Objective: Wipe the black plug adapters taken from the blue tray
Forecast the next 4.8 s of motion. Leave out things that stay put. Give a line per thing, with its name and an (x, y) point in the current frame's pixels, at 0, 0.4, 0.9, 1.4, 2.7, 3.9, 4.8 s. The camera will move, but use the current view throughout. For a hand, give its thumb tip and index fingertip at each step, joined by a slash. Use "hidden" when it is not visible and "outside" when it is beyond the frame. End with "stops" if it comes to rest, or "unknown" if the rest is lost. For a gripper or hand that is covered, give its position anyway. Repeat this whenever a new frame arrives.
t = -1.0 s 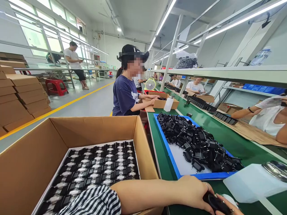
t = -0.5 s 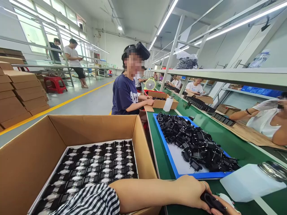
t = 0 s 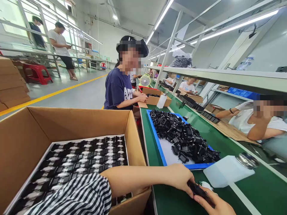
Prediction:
black plug adapter: (200, 192) (200, 189) (196, 187) (197, 187) (200, 190) hidden hidden
left hand: (194, 196)/(192, 184) (192, 195)/(191, 182) (191, 194)/(194, 179) (194, 193)/(194, 182) (190, 190)/(192, 182) (184, 140)/(184, 139) (184, 138)/(183, 137)

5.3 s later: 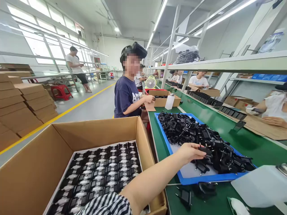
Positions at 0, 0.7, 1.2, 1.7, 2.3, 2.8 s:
black adapter plug cap: (205, 151) (212, 170) (214, 211) outside hidden hidden
black adapter body: (270, 207) outside outside outside outside outside
left hand: (207, 155)/(203, 147) (217, 181)/(217, 172) outside outside outside outside

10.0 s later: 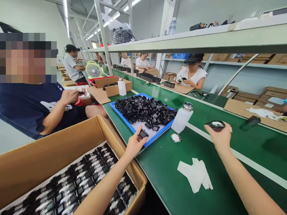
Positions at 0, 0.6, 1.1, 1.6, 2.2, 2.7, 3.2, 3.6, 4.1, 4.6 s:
black adapter plug cap: (143, 135) (148, 139) (163, 149) (162, 148) (162, 150) (163, 149) (162, 148) (161, 147) (164, 148) hidden
black adapter body: (216, 125) (165, 152) (168, 148) (170, 148) (171, 146) (170, 149) stops
left hand: (146, 136)/(142, 125) (151, 142)/(151, 128) (167, 156)/(163, 142) (164, 154)/(164, 144) (168, 158)/(164, 144) (166, 154)/(168, 144) (167, 154)/(166, 143) (165, 153)/(165, 142) (165, 153)/(166, 144) (163, 154)/(164, 146)
right hand: (205, 124)/(217, 122) (173, 153)/(172, 140) (169, 150)/(163, 144) (168, 150)/(163, 145) (167, 147)/(167, 143) (169, 149)/(168, 145) unknown

